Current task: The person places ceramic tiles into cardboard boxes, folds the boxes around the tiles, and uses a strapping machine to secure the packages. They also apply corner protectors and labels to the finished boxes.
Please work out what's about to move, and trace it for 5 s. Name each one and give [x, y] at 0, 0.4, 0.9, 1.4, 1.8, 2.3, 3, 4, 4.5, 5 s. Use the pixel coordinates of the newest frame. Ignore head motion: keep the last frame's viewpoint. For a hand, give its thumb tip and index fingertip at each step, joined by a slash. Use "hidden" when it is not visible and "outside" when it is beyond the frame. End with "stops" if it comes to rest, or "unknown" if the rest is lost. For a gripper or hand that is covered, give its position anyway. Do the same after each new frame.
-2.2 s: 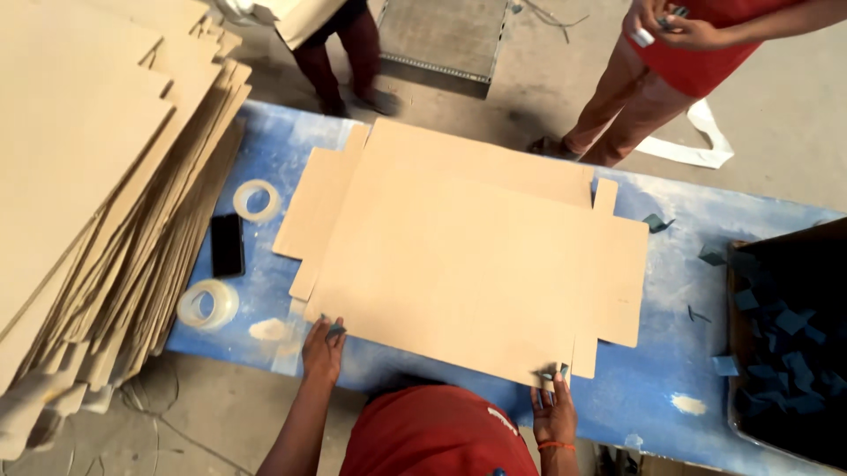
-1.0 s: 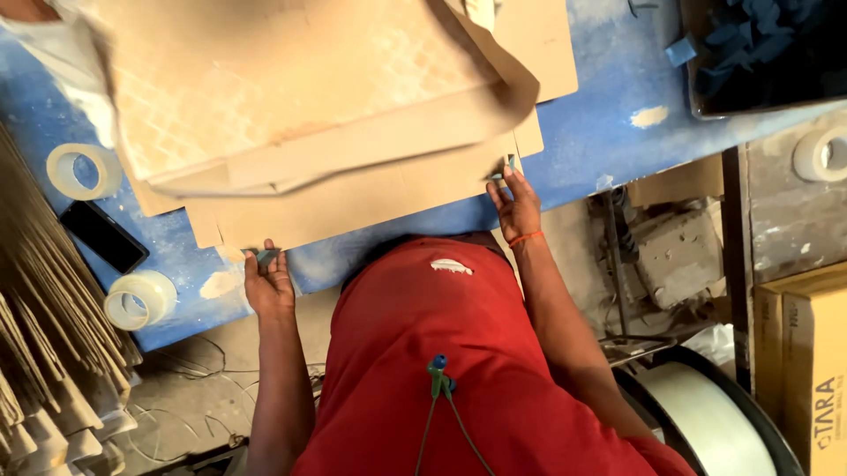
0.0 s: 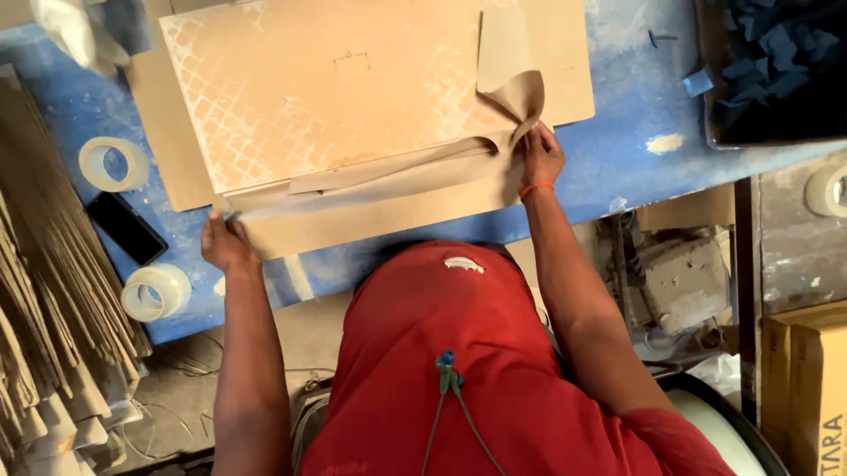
yellow fold-up cardboard box: [364, 99] [358, 96] [366, 84] [364, 90] [362, 96] [365, 96] [356, 81] [356, 111] [361, 87] [358, 75]
stack of beige ceramic tiles: [337, 79] [337, 79] [337, 79] [337, 79] [337, 79] [337, 79] [337, 79] [337, 79] [337, 79] [351, 66]
blue plastic corner protector: [228, 217] [234, 201] [234, 187] [239, 186] [238, 185] [240, 188] [236, 189] hidden hidden hidden
left hand: [214, 213]/[220, 210] [221, 193]/[225, 188] [227, 187]/[228, 183] [230, 187]/[228, 184] [228, 185]/[227, 183] [232, 189]/[230, 188] [234, 189]/[229, 185] [255, 169]/[214, 191] [303, 238]/[241, 177] [254, 179]/[247, 165]
right hand: [534, 126]/[533, 120] [539, 131]/[535, 123] [541, 115]/[534, 105] [546, 107]/[539, 100] [545, 111]/[538, 103] [549, 116]/[545, 110] [545, 122]/[546, 118] [529, 151]/[516, 141] [511, 158]/[510, 149] [502, 118]/[512, 97]

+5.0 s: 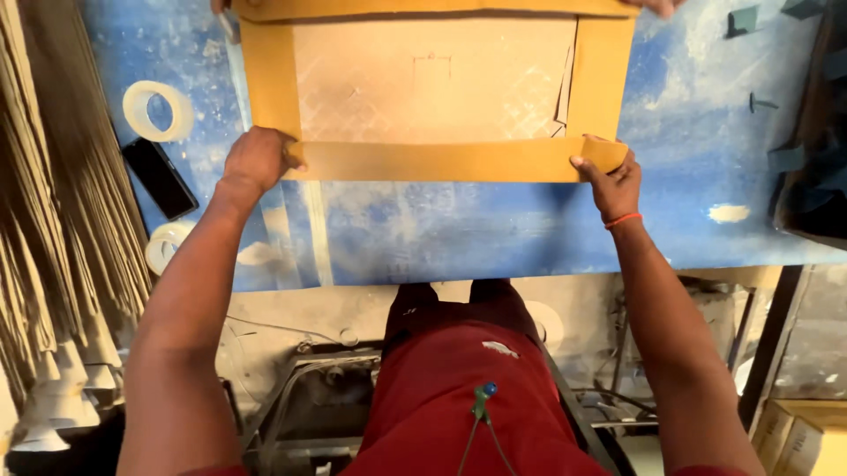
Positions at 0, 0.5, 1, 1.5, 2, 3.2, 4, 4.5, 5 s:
yellow fold-up cardboard box: [434, 79] [454, 54] [464, 46] [503, 78] [484, 353] outside outside outside outside
stack of beige ceramic tiles: [434, 77] [438, 70] [443, 69] [450, 76] [432, 275] outside outside outside outside
left hand: [300, 164]/[295, 146] [298, 158]/[260, 113] outside/[257, 30] outside/[313, 3] [475, 5]/[524, 18] outside outside outside outside
right hand: [575, 161]/[591, 140] [555, 144]/[622, 101] [557, 145]/[601, 107] [558, 147]/[575, 109] [482, 346]/[519, 324] outside outside outside outside

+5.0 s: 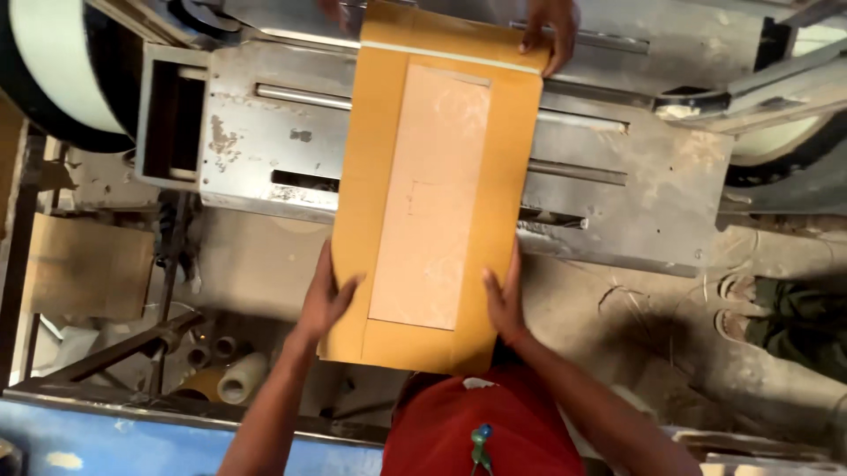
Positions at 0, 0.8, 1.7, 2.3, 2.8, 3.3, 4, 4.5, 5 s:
yellow fold-up cardboard box: [430, 192] [463, 75] [451, 72] [416, 70] [494, 32] [593, 17] hidden hidden hidden
stack of beige ceramic tiles: [430, 196] [465, 73] [452, 67] [413, 67] [495, 17] [608, 10] hidden hidden hidden
TARA printed tile box: hidden hidden hidden hidden hidden [122, 74] [315, 150] [376, 193] [414, 214]
left hand: [361, 268]/[339, 226] [379, 141]/[347, 97] [381, 152]/[336, 123] [382, 153]/[337, 127] [371, 298]/[350, 293] [332, 308]/[320, 304] [221, 254]/[160, 274] [281, 322]/[275, 338] [325, 357]/[344, 373]
right hand: [488, 262]/[515, 230] [499, 139]/[532, 109] [473, 182]/[488, 144] [469, 183]/[482, 145] [526, 120]/[528, 101] [470, 200]/[454, 179] [389, 46]/[395, 8] [430, 68]/[435, 39] [460, 66]/[457, 37]

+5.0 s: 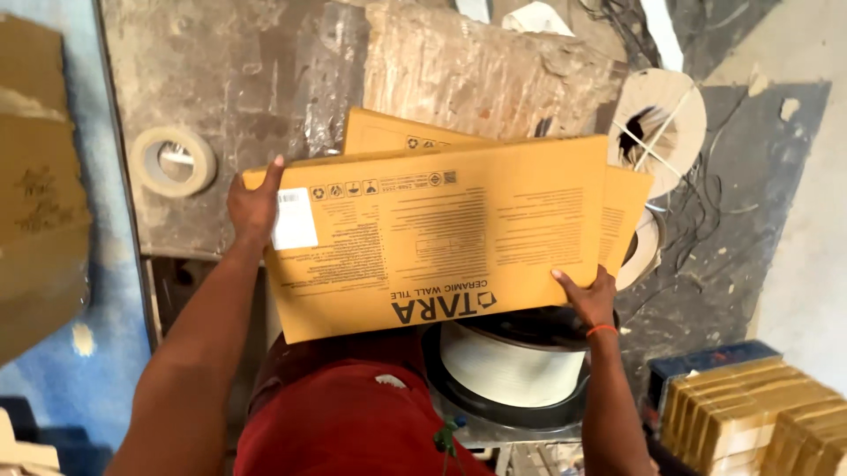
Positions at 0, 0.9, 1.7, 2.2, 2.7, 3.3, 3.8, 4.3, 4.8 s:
TARA printed tile box: [434, 238] [467, 218] [434, 217] [387, 216] [383, 214] [475, 259] [469, 266] [467, 263] [454, 270]
left hand: [281, 162]/[260, 173] [307, 147]/[288, 165] [276, 137]/[274, 159] [189, 134]/[208, 145] [180, 112]/[206, 120] [292, 157]/[302, 168] [302, 179]/[294, 169] [417, 219]/[411, 193] [422, 221]/[413, 216]
right hand: [556, 272]/[575, 263] [599, 262]/[617, 261] [581, 242]/[581, 236] [526, 263]/[532, 261] [504, 285]/[512, 285] [570, 320]/[581, 320] [530, 317]/[559, 349] [408, 324]/[411, 312] [398, 330]/[397, 310]

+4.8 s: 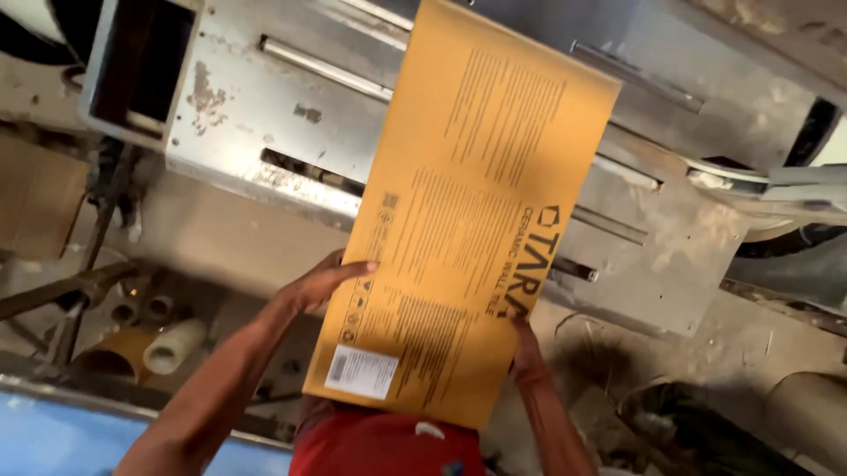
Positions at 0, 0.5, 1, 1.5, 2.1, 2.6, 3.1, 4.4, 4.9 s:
TARA printed tile box: [463, 218] [467, 206] [463, 208] [458, 210] [457, 201] [457, 199] [483, 122] [490, 93] [482, 87]
left hand: [375, 257]/[383, 250] [391, 242]/[380, 235] [364, 318]/[358, 295] [360, 313]/[351, 296] [360, 308]/[351, 292] [336, 360]/[349, 353] [361, 248]/[368, 245] [369, 188]/[376, 182] [362, 203]/[370, 197]
right hand: [514, 300]/[496, 288] [513, 280]/[499, 274] [547, 280]/[625, 266] [725, 6]/[765, 39] [495, 336]/[479, 325] [468, 377]/[451, 365] [504, 288]/[488, 270] [510, 242]/[503, 232] [499, 243]/[470, 241]

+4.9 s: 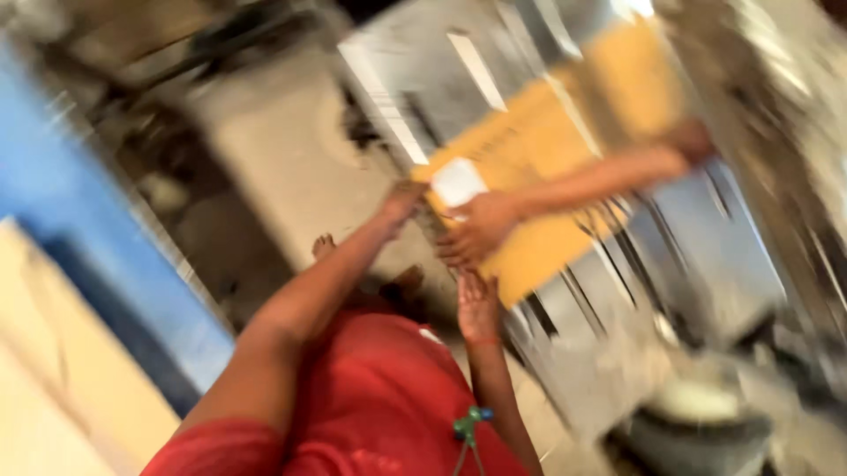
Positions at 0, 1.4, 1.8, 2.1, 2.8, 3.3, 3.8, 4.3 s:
yellow fold-up cardboard box: [60, 377] [60, 377] [60, 377] [60, 377] [60, 377] [60, 377] [70, 400] [60, 401]
blue plastic corner protector: hidden outside [3, 352] outside outside outside outside hidden
left hand: [428, 183]/[430, 186] outside outside outside outside outside outside [143, 469]/outside
right hand: [497, 276]/[473, 266] outside outside outside outside outside outside outside

